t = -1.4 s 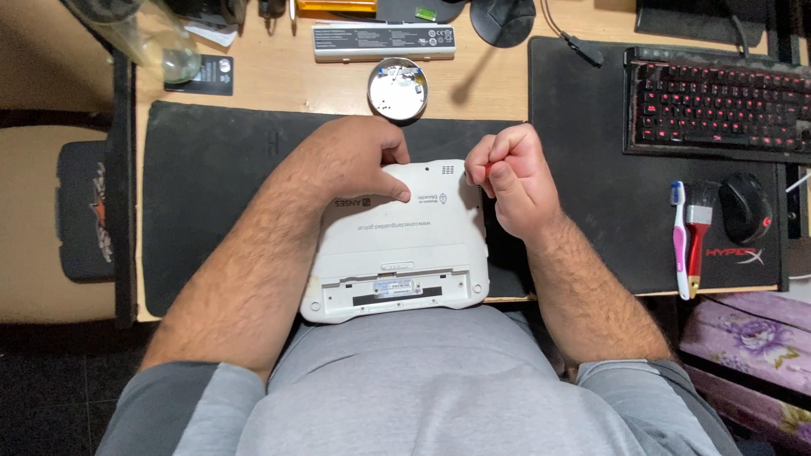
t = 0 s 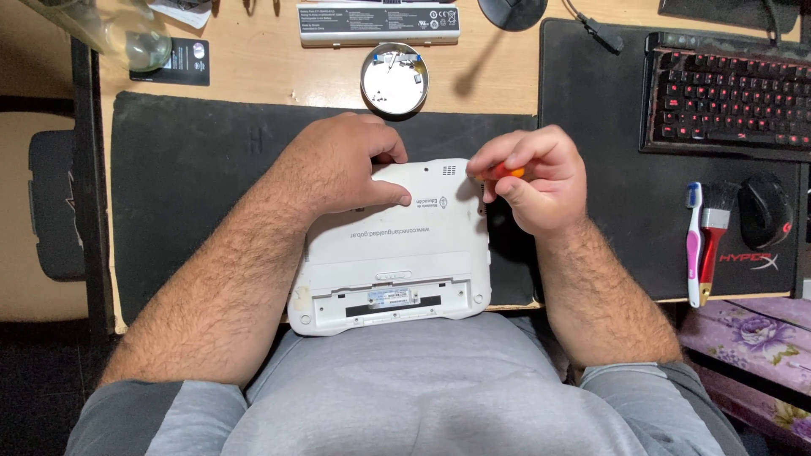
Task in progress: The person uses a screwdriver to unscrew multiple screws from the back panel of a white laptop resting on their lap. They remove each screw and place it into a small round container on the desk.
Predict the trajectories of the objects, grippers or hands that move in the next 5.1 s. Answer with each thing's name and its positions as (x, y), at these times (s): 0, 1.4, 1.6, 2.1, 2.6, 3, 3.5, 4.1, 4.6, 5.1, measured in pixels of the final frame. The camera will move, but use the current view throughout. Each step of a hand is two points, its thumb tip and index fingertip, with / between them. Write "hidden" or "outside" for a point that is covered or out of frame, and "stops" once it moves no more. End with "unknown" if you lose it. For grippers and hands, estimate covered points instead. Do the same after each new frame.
orange and red screwdriver: (502, 171) (491, 167) (492, 179) (506, 205) (521, 222) (532, 215) (531, 207) (514, 189) (483, 179) (497, 170)
left hand: (408, 198)/(400, 164) (411, 197)/(403, 162) (414, 209)/(397, 164) (383, 218)/(396, 175) (365, 177)/(399, 166) (367, 173)/(397, 167) (380, 162)/(405, 166) (368, 187)/(397, 173) (391, 209)/(398, 167) (398, 206)/(396, 171)
right hand: (504, 183)/(514, 165) (514, 164)/(496, 155) (509, 185)/(499, 178) (532, 232)/(511, 221) (502, 263)/(518, 254) (553, 235)/(545, 235) (553, 235)/(561, 220) (529, 208)/(532, 181) (476, 187)/(482, 169) (480, 175)/(482, 148)

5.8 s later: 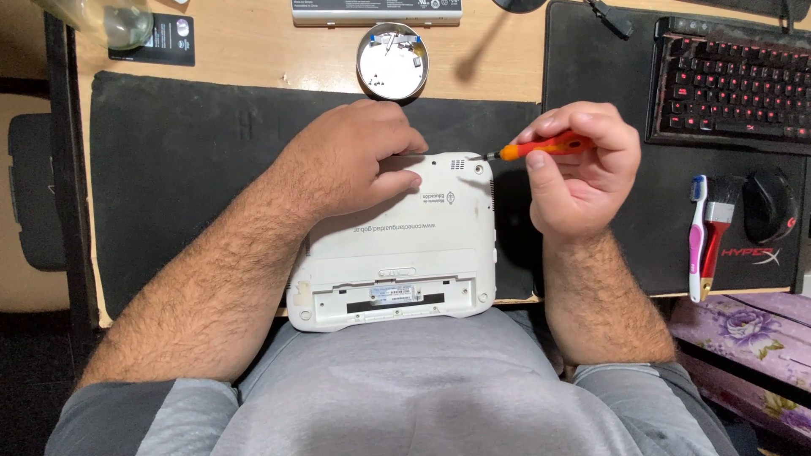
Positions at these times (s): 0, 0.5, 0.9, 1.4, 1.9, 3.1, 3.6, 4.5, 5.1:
orange and red screwdriver: (542, 147) (493, 155) (500, 146) (501, 147) (473, 160) (454, 161) (449, 169) (451, 158) (454, 163)
tiny screw: (470, 158) (430, 163) hidden hidden hidden hidden hidden hidden hidden
left hand: (419, 175)/(420, 150) (429, 162)/(425, 161) (363, 74)/(365, 72) (368, 83)/(366, 86) (370, 89)/(361, 91) (447, 163)/(427, 160) (447, 173)/(436, 167) (440, 171)/(438, 164) (440, 170)/(442, 161)
right hand: (533, 149)/(577, 122) (486, 159)/(521, 140) (494, 149)/(522, 136) (492, 149)/(529, 131) (467, 160)/(471, 146) (455, 168)/(452, 148) (467, 160)/(444, 160) (470, 154)/(453, 145) (460, 174)/(452, 154)

